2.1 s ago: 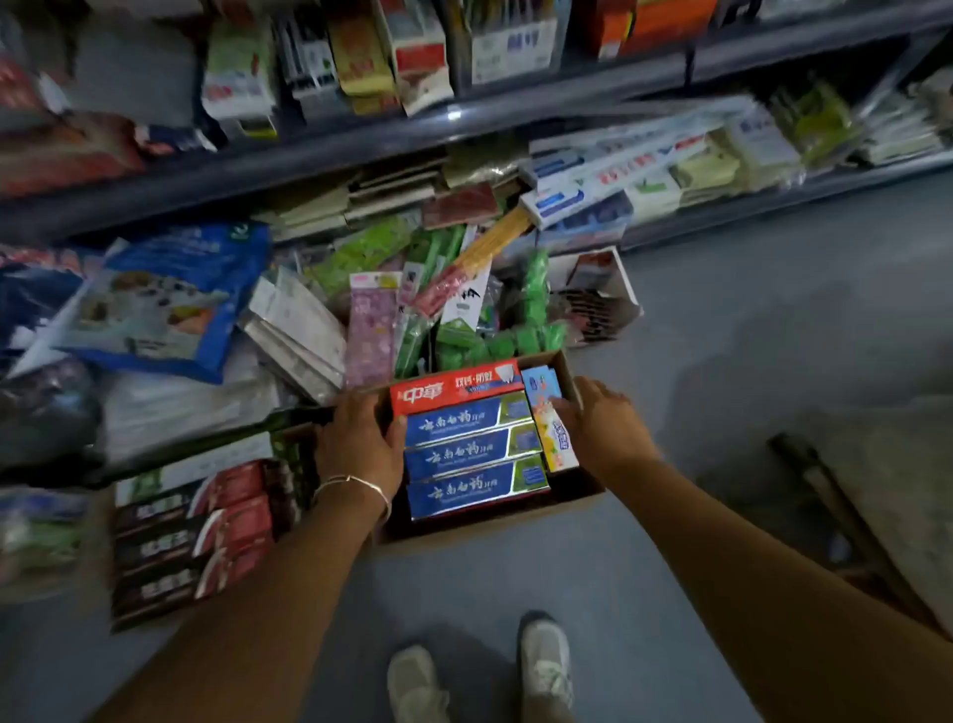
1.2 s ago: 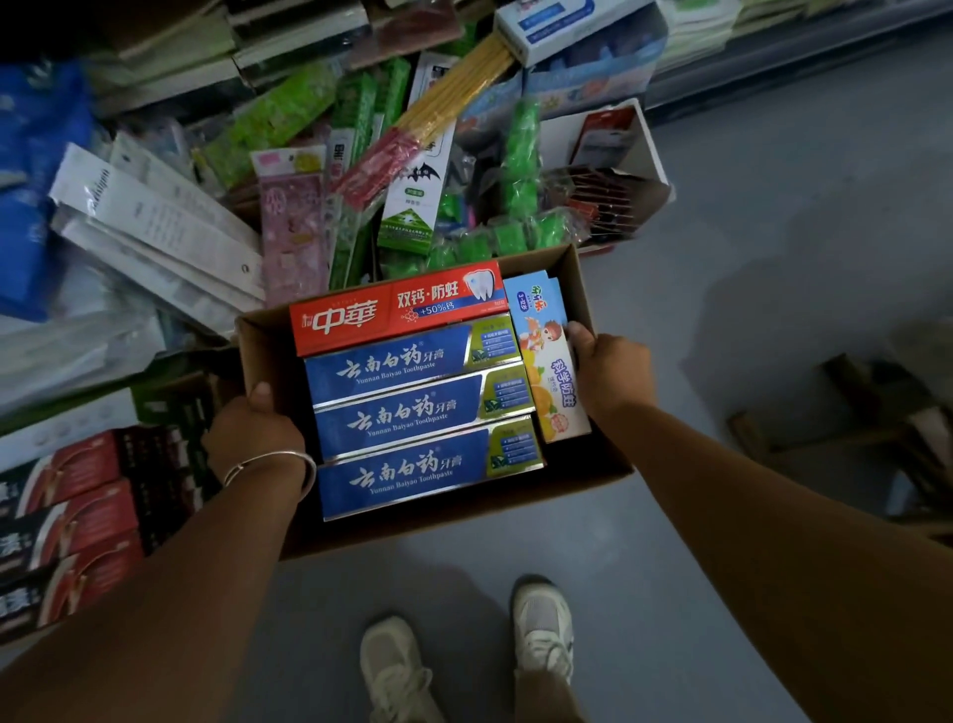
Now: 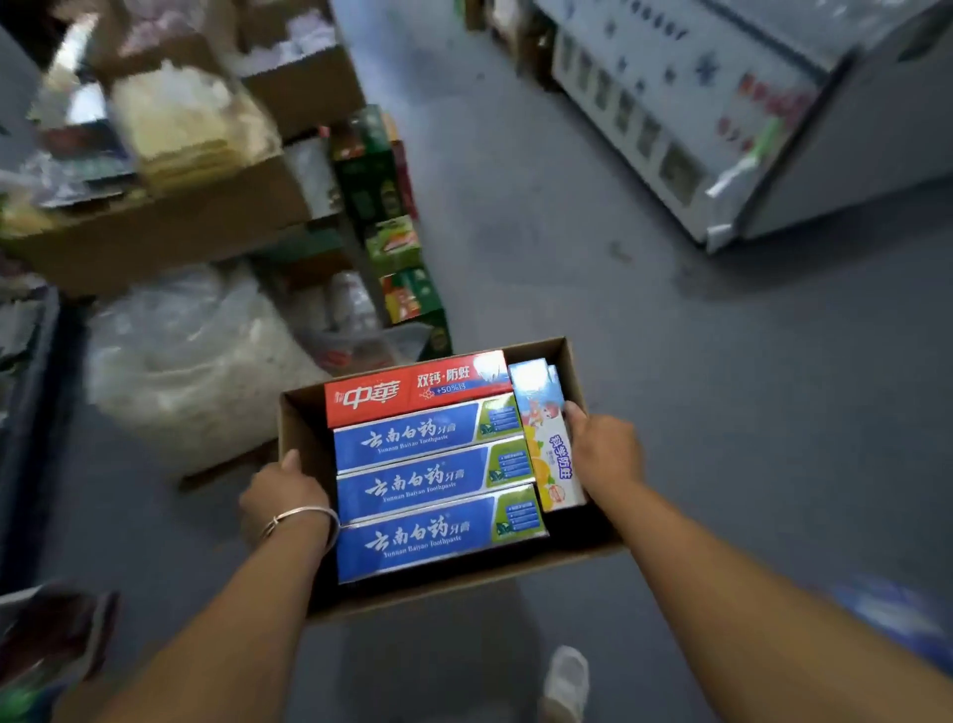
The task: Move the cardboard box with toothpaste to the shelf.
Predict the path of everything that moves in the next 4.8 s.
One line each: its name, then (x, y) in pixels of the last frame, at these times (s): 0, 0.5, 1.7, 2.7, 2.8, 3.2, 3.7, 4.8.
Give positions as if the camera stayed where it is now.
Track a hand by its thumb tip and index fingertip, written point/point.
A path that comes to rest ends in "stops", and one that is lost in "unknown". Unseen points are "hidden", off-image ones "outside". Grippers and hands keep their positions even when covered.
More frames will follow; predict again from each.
cardboard box of blue and red toothpaste: (447, 474) (883, 294) outside outside outside outside outside outside
left hand: (309, 446)/(302, 461) (761, 199)/(723, 226) outside outside outside outside outside outside
right hand: (588, 396)/(584, 416) outside outside outside outside outside outside outside

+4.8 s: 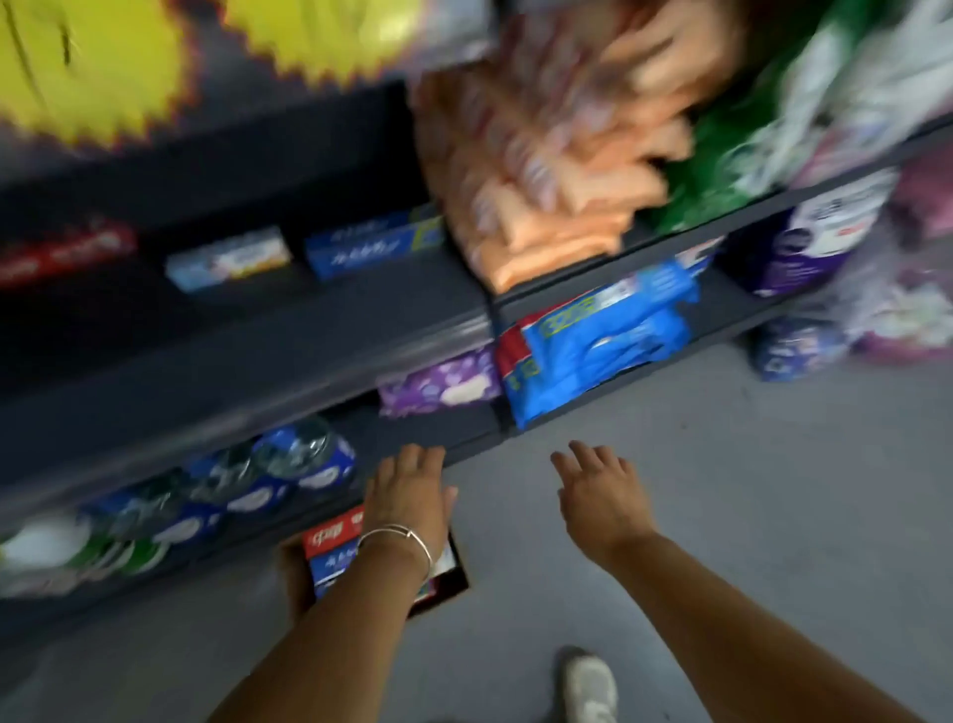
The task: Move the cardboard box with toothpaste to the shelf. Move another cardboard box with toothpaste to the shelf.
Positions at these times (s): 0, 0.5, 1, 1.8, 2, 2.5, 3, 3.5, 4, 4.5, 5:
left hand: (464, 474)/(454, 435) outside outside outside outside outside outside outside outside outside outside
right hand: (574, 478)/(559, 440) outside outside outside outside outside outside outside outside outside outside

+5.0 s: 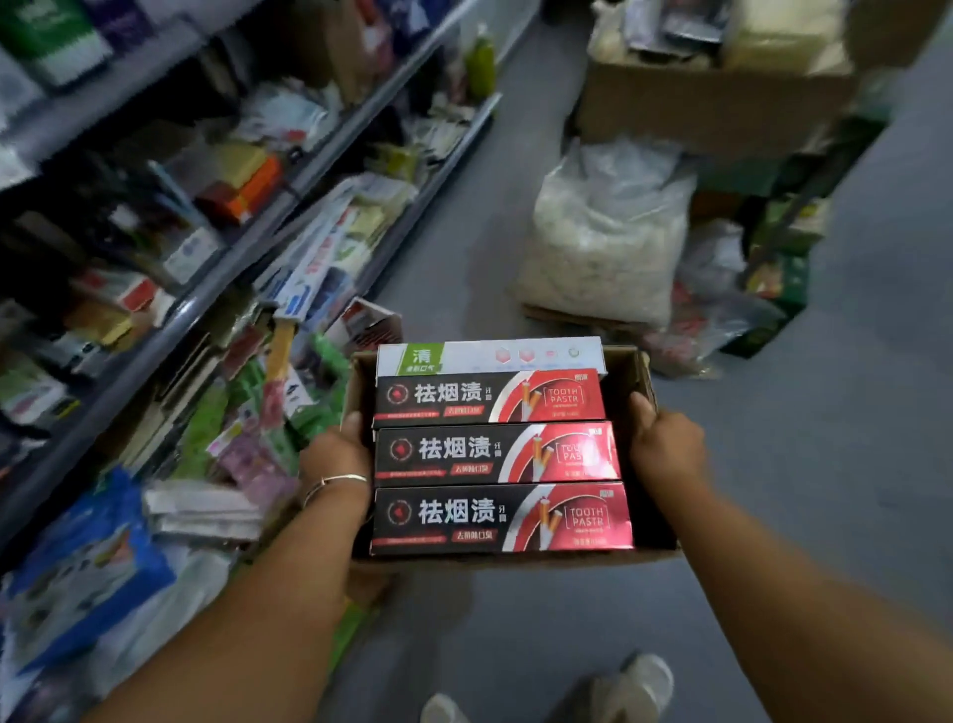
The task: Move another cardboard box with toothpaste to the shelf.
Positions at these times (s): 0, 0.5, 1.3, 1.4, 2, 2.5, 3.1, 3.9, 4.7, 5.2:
cardboard box of black toothpaste: (506, 452) outside outside outside hidden hidden hidden hidden hidden outside
left hand: (362, 407)/(358, 434) (907, 281)/(849, 310) outside outside unknown
right hand: (652, 387)/(653, 425) outside unknown

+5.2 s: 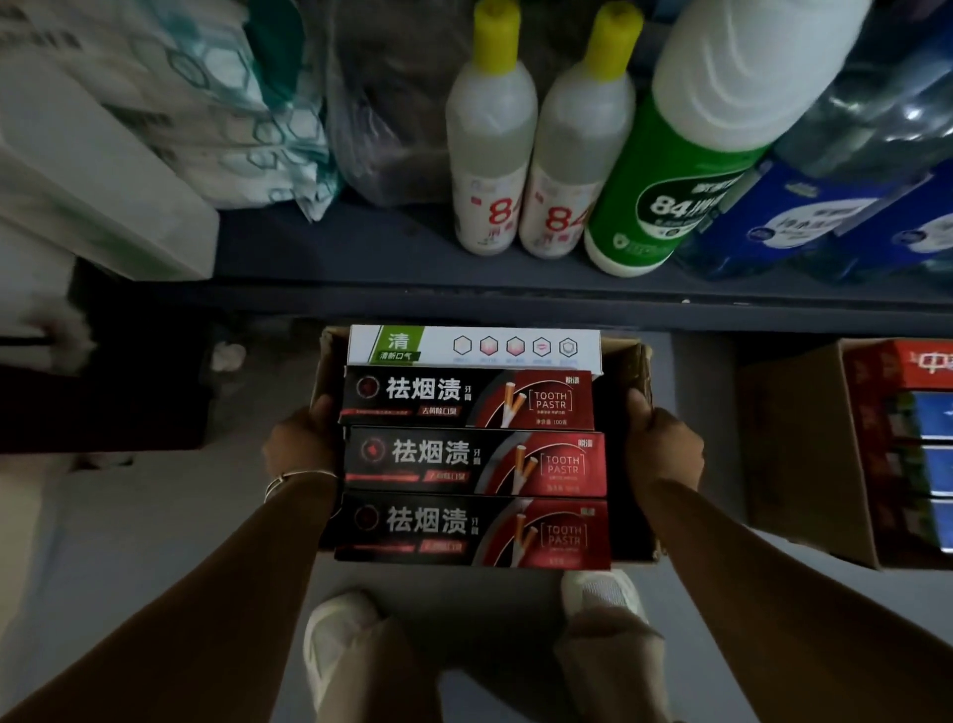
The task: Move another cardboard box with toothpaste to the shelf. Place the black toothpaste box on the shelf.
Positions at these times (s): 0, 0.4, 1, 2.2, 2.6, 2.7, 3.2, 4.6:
black and red toothpaste box: (468, 398) (468, 398) (468, 398) (454, 347) (476, 347) (476, 344) (487, 309) hidden
left hand: (322, 390)/(319, 419) (335, 384)/(331, 412) (349, 321)/(339, 314) (454, 449)/(450, 427) (449, 464)/(476, 415) (447, 459)/(478, 410) (436, 456)/(460, 383) unknown
right hand: (640, 386)/(632, 425) (627, 375)/(623, 411) (560, 286)/(575, 286) (471, 389)/(485, 347) (484, 384)/(490, 338) (482, 382)/(483, 324) (492, 348)/(513, 300) unknown

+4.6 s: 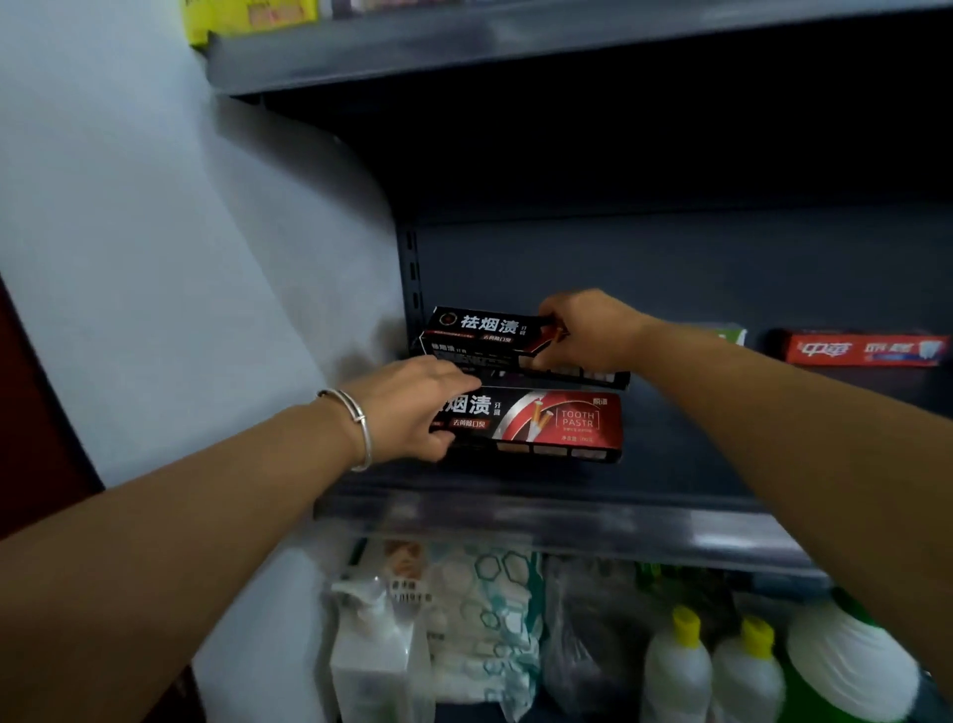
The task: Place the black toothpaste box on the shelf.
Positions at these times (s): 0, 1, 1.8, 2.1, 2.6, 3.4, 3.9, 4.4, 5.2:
black and red toothpaste box: (521, 343) (494, 371) (487, 367) (477, 365) (477, 351) stops
black and red toothpaste box: (514, 419) (484, 397) (481, 393) (478, 394) (473, 386) (468, 378) (463, 350) stops
left hand: (463, 425)/(491, 361) (449, 399)/(474, 350) (446, 398)/(467, 350) (442, 401)/(463, 351) (434, 411)/(453, 394) (455, 396)/(470, 389) (545, 577)/(541, 530) outside outside
right hand: (526, 363)/(535, 330) (498, 369)/(476, 340) (487, 361)/(466, 338) (457, 353)/(459, 360) (491, 379)/(468, 357) (490, 372)/(471, 350) (600, 517)/(564, 482) outside outside

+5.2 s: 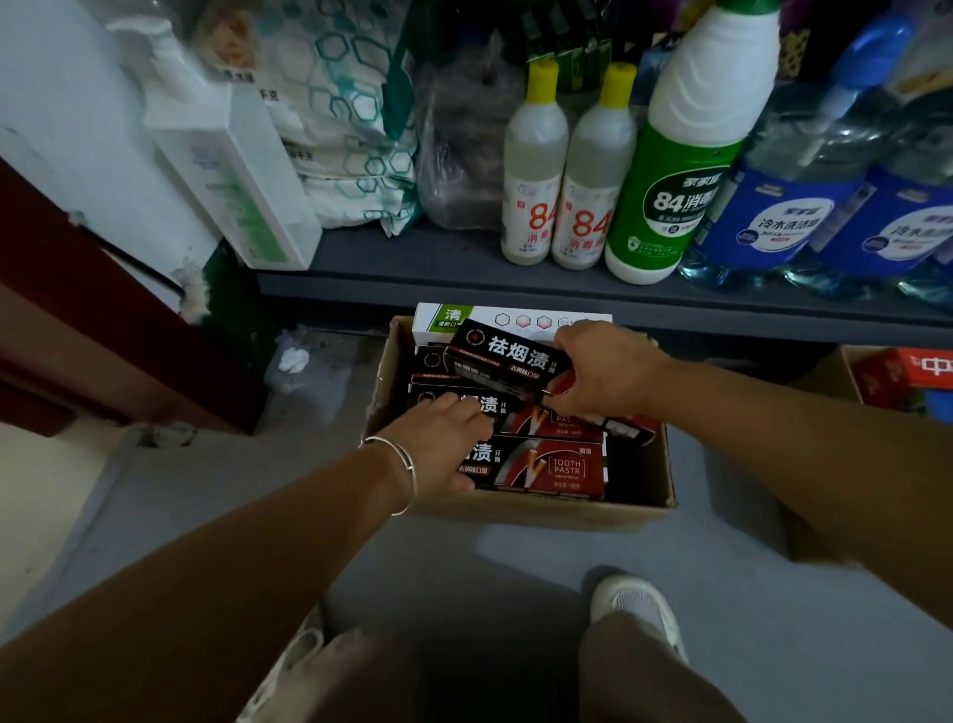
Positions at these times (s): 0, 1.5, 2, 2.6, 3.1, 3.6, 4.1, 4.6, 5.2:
black and red toothpaste box: (543, 379) outside outside outside outside outside outside stops
black and red toothpaste box: (506, 462) (326, 178) outside outside outside outside outside outside outside
left hand: (483, 472)/(501, 419) (245, 225)/(279, 99) outside outside outside outside outside outside (400, 205)/(401, 189)
right hand: (540, 401)/(551, 357) (370, 7)/outside outside outside outside outside outside outside (464, 154)/(453, 125)

